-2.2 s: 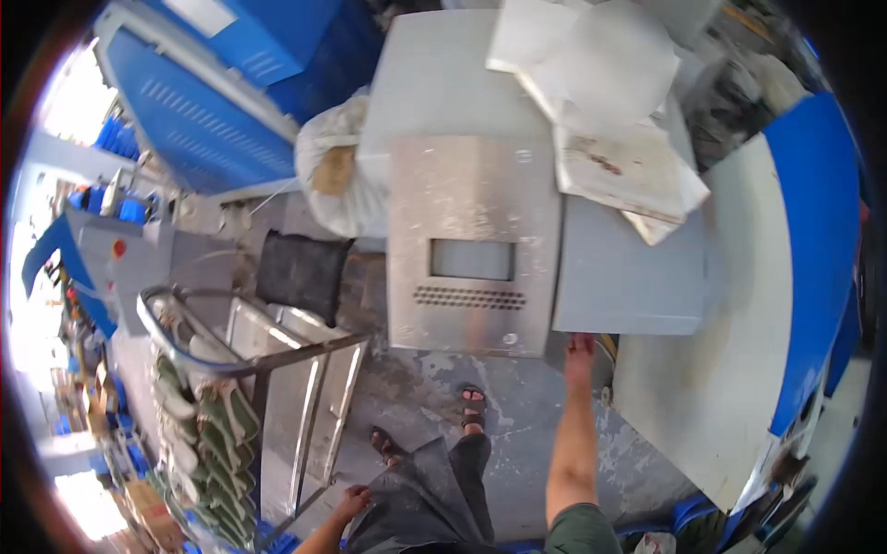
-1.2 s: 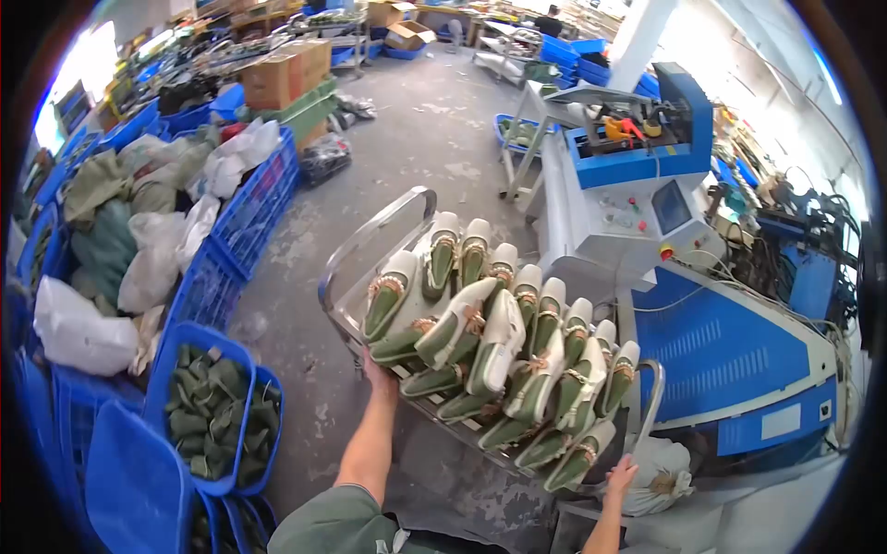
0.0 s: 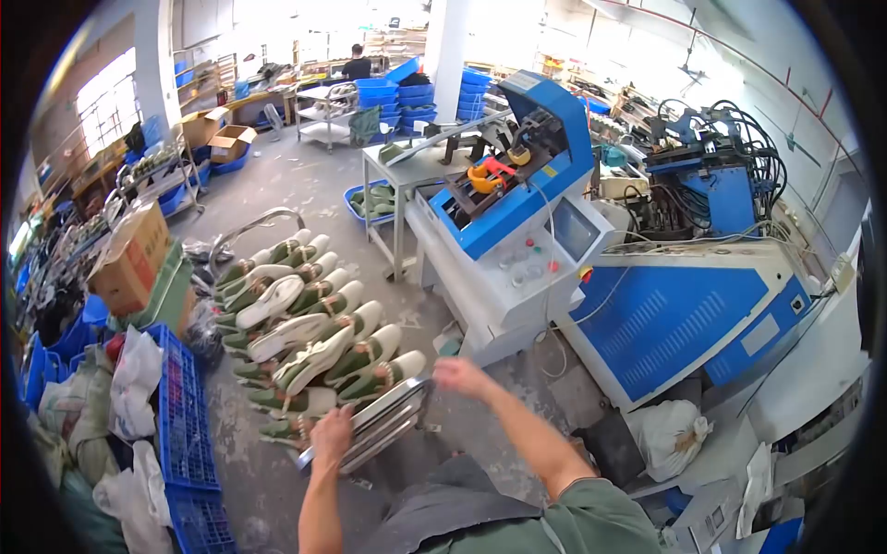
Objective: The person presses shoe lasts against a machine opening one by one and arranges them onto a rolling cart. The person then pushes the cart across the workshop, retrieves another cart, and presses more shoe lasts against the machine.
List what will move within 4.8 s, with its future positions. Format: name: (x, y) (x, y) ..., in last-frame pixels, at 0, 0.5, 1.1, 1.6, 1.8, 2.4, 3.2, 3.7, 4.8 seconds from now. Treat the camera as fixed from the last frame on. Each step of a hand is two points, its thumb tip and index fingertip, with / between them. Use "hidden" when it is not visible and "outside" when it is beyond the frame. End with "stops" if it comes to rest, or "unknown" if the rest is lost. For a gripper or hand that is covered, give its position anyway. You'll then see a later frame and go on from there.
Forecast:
steel cart piled with green and white shoes: (316, 339) (314, 261) (288, 266) (256, 304) (244, 304) (262, 275) (268, 278) (258, 295) (257, 324)
red air blow gun: (498, 168) (496, 164) (510, 145) (350, 328) (304, 267) (361, 255) (364, 340) (368, 352) (281, 350)
left hand: (350, 408)/(343, 421) (297, 366)/(291, 378) (262, 378)/(258, 389) (247, 382)/(242, 397) (257, 365)/(242, 381) (291, 381)/(283, 408) (289, 395)/(301, 392) (289, 392)/(302, 386) (310, 406)/(309, 401)
right hand: (439, 375)/(435, 366) (502, 167)/(503, 167) (506, 159)/(501, 147) (346, 325)/(353, 324) (297, 269)/(316, 277) (353, 249)/(358, 262) (356, 337)/(372, 341) (356, 351)/(368, 356) (283, 345)/(287, 337)

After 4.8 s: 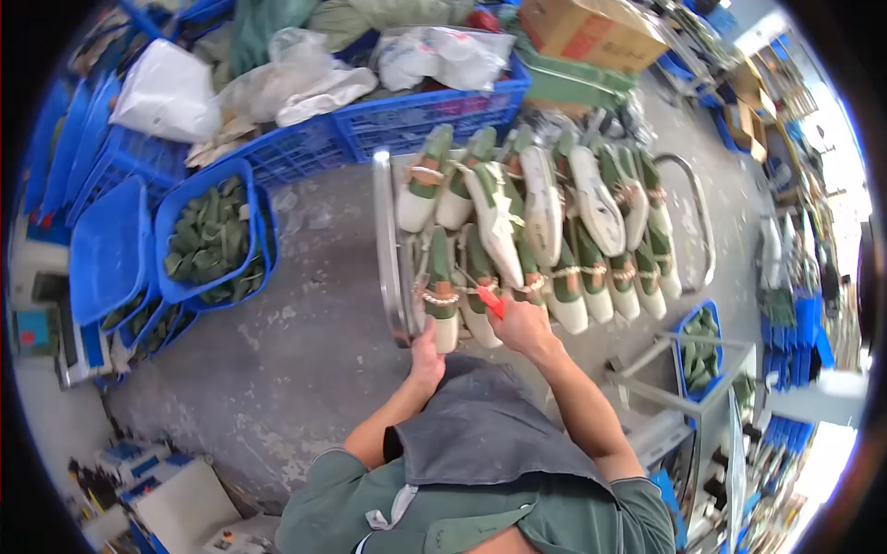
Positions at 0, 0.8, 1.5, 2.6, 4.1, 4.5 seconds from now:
steel cart piled with green and white shoes: (541, 235) (586, 229) (558, 227) hidden (728, 214) (753, 207)
red air blow gun: (491, 302) (690, 276) (553, 391) hidden (682, 532) (682, 532)
left hand: (426, 322)/(438, 316) (425, 310)/(427, 301) (435, 305)/(444, 299) unknown
right hand: (495, 312)/(509, 312) (685, 270)/(681, 283) (560, 380)/(549, 388) unknown

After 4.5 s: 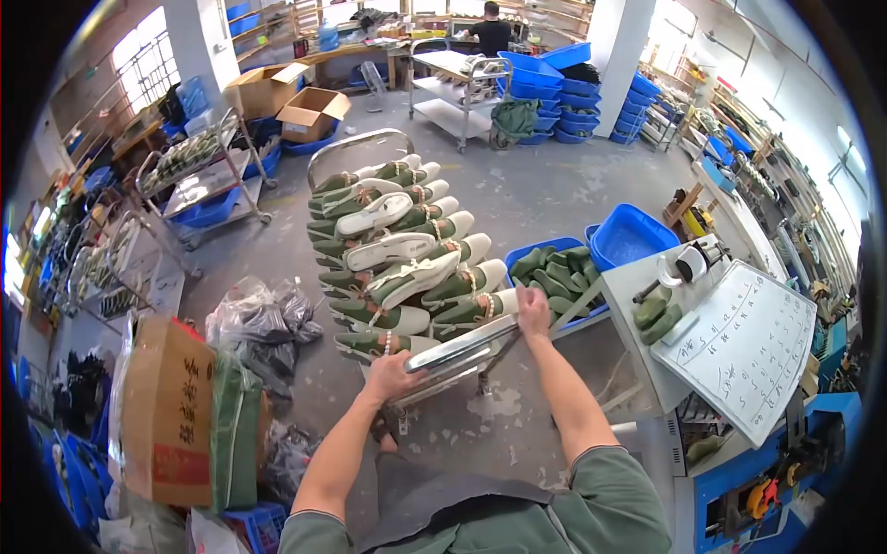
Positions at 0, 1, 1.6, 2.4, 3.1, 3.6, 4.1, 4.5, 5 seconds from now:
steel cart piled with green and white shoes: (405, 263) (421, 131) (462, 118) (551, 123) (610, 108) (641, 115) (660, 119) (674, 123) (693, 128)
left hand: (426, 376)/(411, 366) (485, 173)/(473, 166) (368, 116)/(371, 123) (489, 107)/(488, 115) (581, 110)/(573, 113) (616, 114)/(611, 117) (640, 116)/(637, 118) (656, 119)/(653, 122) (677, 127)/(674, 128)
right hand: (516, 296)/(524, 301) (490, 168)/(500, 172) (549, 153)/(569, 152) (562, 116)/(562, 116) (601, 127)/(598, 134) (636, 131)/(634, 138) (655, 132)/(654, 137) (668, 133)/(667, 137) (678, 129)/(680, 135)

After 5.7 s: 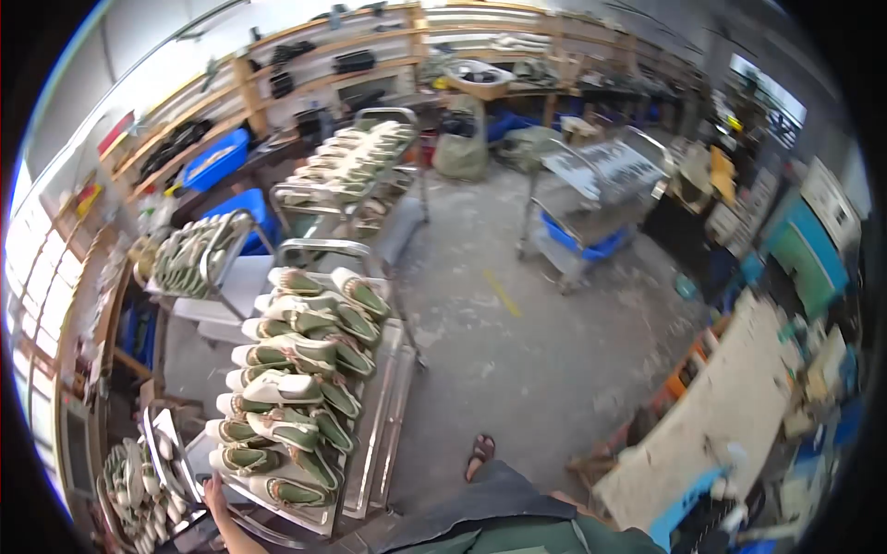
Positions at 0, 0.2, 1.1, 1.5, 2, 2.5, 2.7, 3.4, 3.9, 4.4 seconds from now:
steel cart piled with green and white shoes: (305, 388) (308, 381) (324, 296) (324, 296) (324, 296) (324, 296) (324, 296) (331, 291) (352, 253) (366, 191)
steel cart with neat rows of shoes: (353, 169) (353, 169) (354, 188) (363, 182) (405, 178) (481, 171) (493, 166) (550, 136) stops
left hand: (217, 472)/(222, 477) (225, 414)/(234, 422) (311, 229)/(309, 233) (289, 264)/(296, 270) (327, 207)/(331, 216) (422, 154)/(414, 160) (431, 167)/(418, 167) (326, 256)/(349, 269) (341, 265)/(336, 292) (334, 284)/(344, 294)
right hand: (538, 499)/(542, 498) (514, 371)/(518, 362) (407, 179)/(401, 190) (408, 170)/(403, 179) (463, 177)/(454, 186) (525, 174)/(514, 186) (515, 165)/(507, 181) (408, 207)/(412, 217) (384, 191)/(390, 191) (412, 148)/(417, 148)

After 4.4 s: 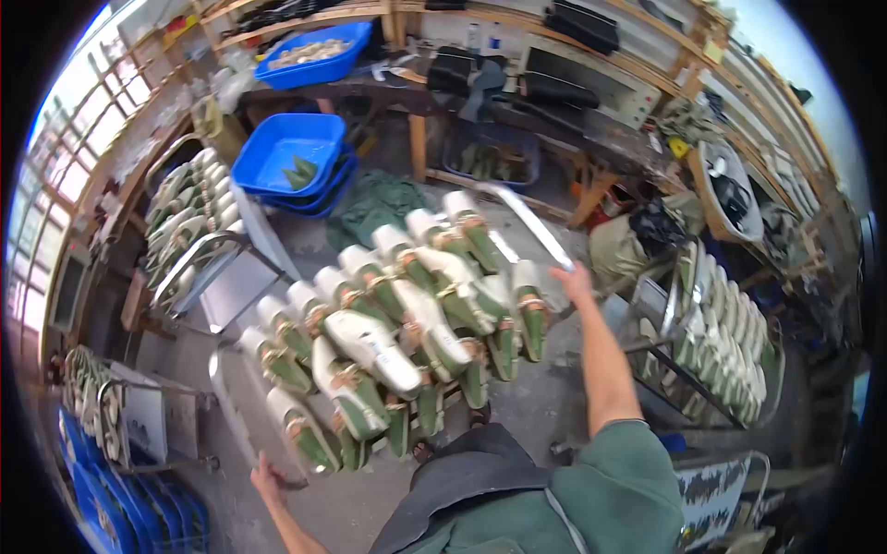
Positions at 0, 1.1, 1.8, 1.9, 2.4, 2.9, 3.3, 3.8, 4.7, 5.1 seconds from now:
steel cart piled with green and white shoes: (395, 339) (502, 193) hidden hidden hidden hidden hidden hidden hidden hidden
left hand: (261, 453)/(269, 463) (444, 190)/(453, 181) (527, 473)/(524, 472) (508, 503)/(509, 498) outside unknown
right hand: (552, 270)/(563, 266) (519, 329)/(534, 330) (347, 515)/(340, 507) (328, 487)/(330, 485) outside unknown

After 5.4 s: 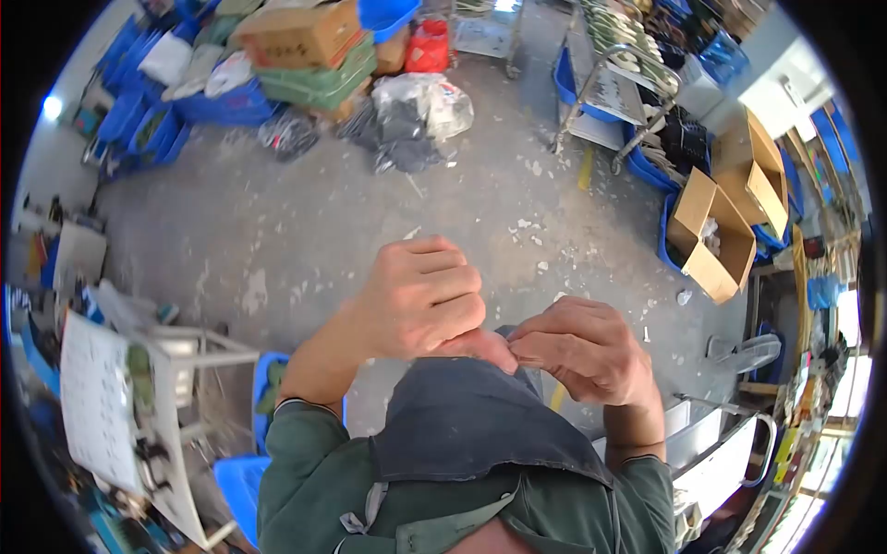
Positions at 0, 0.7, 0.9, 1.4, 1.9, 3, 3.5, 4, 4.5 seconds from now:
steel cart with a few green shoes: (488, 21) (488, 21) (488, 21) (488, 21) outside (525, 14) (534, 79) (535, 137) (506, 219)
left hand: (505, 372)/(449, 321) (516, 63)/(516, 58) (498, 36)/(499, 40) outside outside (531, 57)/(531, 47) (370, 184)/(371, 188) (319, 184)/(323, 182) (402, 133)/(400, 133)
right hand: (526, 366)/(518, 343) (540, 76)/(537, 70) (585, 76)/(582, 78) (634, 80)/(636, 92) (632, 78)/(624, 82) (552, 43)/(540, 52) (562, 111)/(559, 114) (540, 213)/(539, 229) (401, 300)/(408, 314)

